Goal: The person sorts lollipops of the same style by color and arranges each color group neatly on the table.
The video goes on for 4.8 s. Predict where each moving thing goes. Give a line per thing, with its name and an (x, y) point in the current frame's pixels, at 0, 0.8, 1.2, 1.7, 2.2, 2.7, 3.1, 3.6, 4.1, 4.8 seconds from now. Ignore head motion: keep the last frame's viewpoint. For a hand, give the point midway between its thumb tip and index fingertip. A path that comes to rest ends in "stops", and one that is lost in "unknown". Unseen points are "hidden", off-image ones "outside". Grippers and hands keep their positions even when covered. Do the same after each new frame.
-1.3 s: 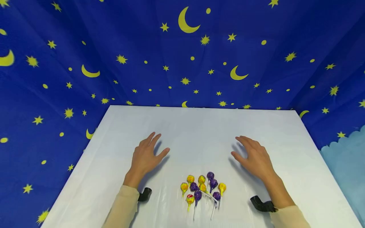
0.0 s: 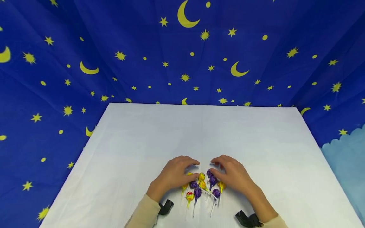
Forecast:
purple lollipop: (210, 174) (210, 172) (210, 171) (208, 161) (207, 150) (207, 141) (206, 136) (206, 131) (205, 129) (202, 127)
left hand: (198, 170) (202, 176) stops
right hand: (209, 167) (207, 173) (208, 171) (206, 161) (206, 149) (205, 141) (204, 136) (204, 131) (204, 128) (201, 125)

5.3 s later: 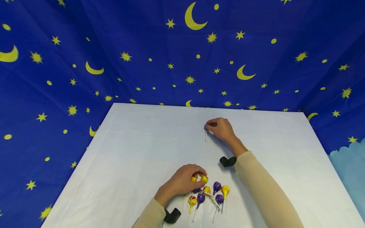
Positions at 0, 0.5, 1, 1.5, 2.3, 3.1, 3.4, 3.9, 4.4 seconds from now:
right hand: (205, 125) (204, 125) (204, 125) (204, 124) (205, 126) (205, 131) (206, 135) (207, 142) (207, 150)

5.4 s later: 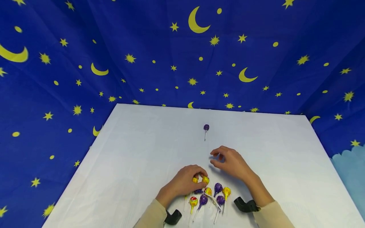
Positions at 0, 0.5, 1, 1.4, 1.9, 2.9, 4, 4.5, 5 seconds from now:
yellow lollipop: (205, 180) (205, 180) (206, 179) (206, 180) (206, 179) (205, 174) (204, 158) (204, 153) (205, 149)
yellow lollipop: hidden hidden hidden hidden hidden (186, 188) (186, 188) (184, 184) (188, 181)
left hand: (206, 181) (206, 181) (206, 181) (206, 181) (206, 180) (205, 175) (204, 159) (204, 154) (205, 149)
right hand: (210, 159) (210, 166) (211, 176) (214, 184) stops

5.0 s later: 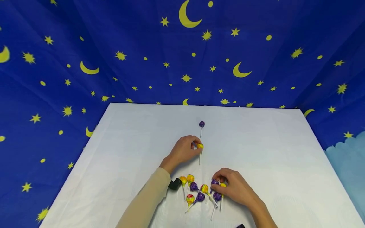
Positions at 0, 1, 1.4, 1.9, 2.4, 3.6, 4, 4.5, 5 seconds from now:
yellow lollipop: (200, 146) (201, 140) stops
yellow lollipop: (183, 180) (185, 172) (185, 172) (185, 172) (185, 172) (185, 172) (185, 172) (185, 172) (185, 176)
left hand: (200, 147) (201, 141) (200, 140) (200, 139) (199, 139) (191, 148) (192, 154) (190, 162) (187, 169)

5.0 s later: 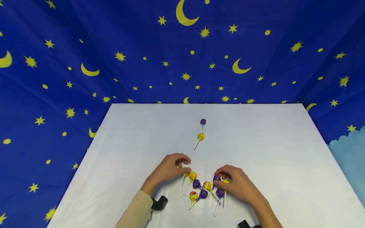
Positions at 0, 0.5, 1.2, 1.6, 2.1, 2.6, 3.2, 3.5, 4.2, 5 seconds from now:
purple lollipop: (217, 179) (217, 179) (217, 176) (218, 166) (219, 158) (217, 150) (216, 144) (215, 141) (212, 134) (211, 127)
left hand: (189, 167) (187, 174) stops
right hand: (213, 180) (213, 180) (214, 176) (216, 167) (217, 158) (214, 150) (214, 143) (213, 140) (210, 134) (209, 126)

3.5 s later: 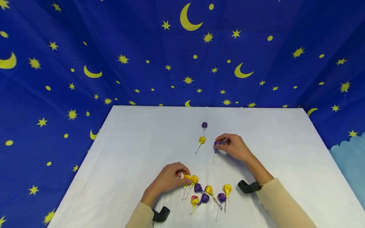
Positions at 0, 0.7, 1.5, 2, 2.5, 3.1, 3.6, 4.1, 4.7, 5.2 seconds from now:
purple lollipop: (217, 144) (214, 137) (212, 130) (211, 126) stops
right hand: (215, 144) (212, 137) (211, 129) (210, 125) (208, 123) (210, 121) (212, 123) (212, 127) (212, 134) (213, 148)

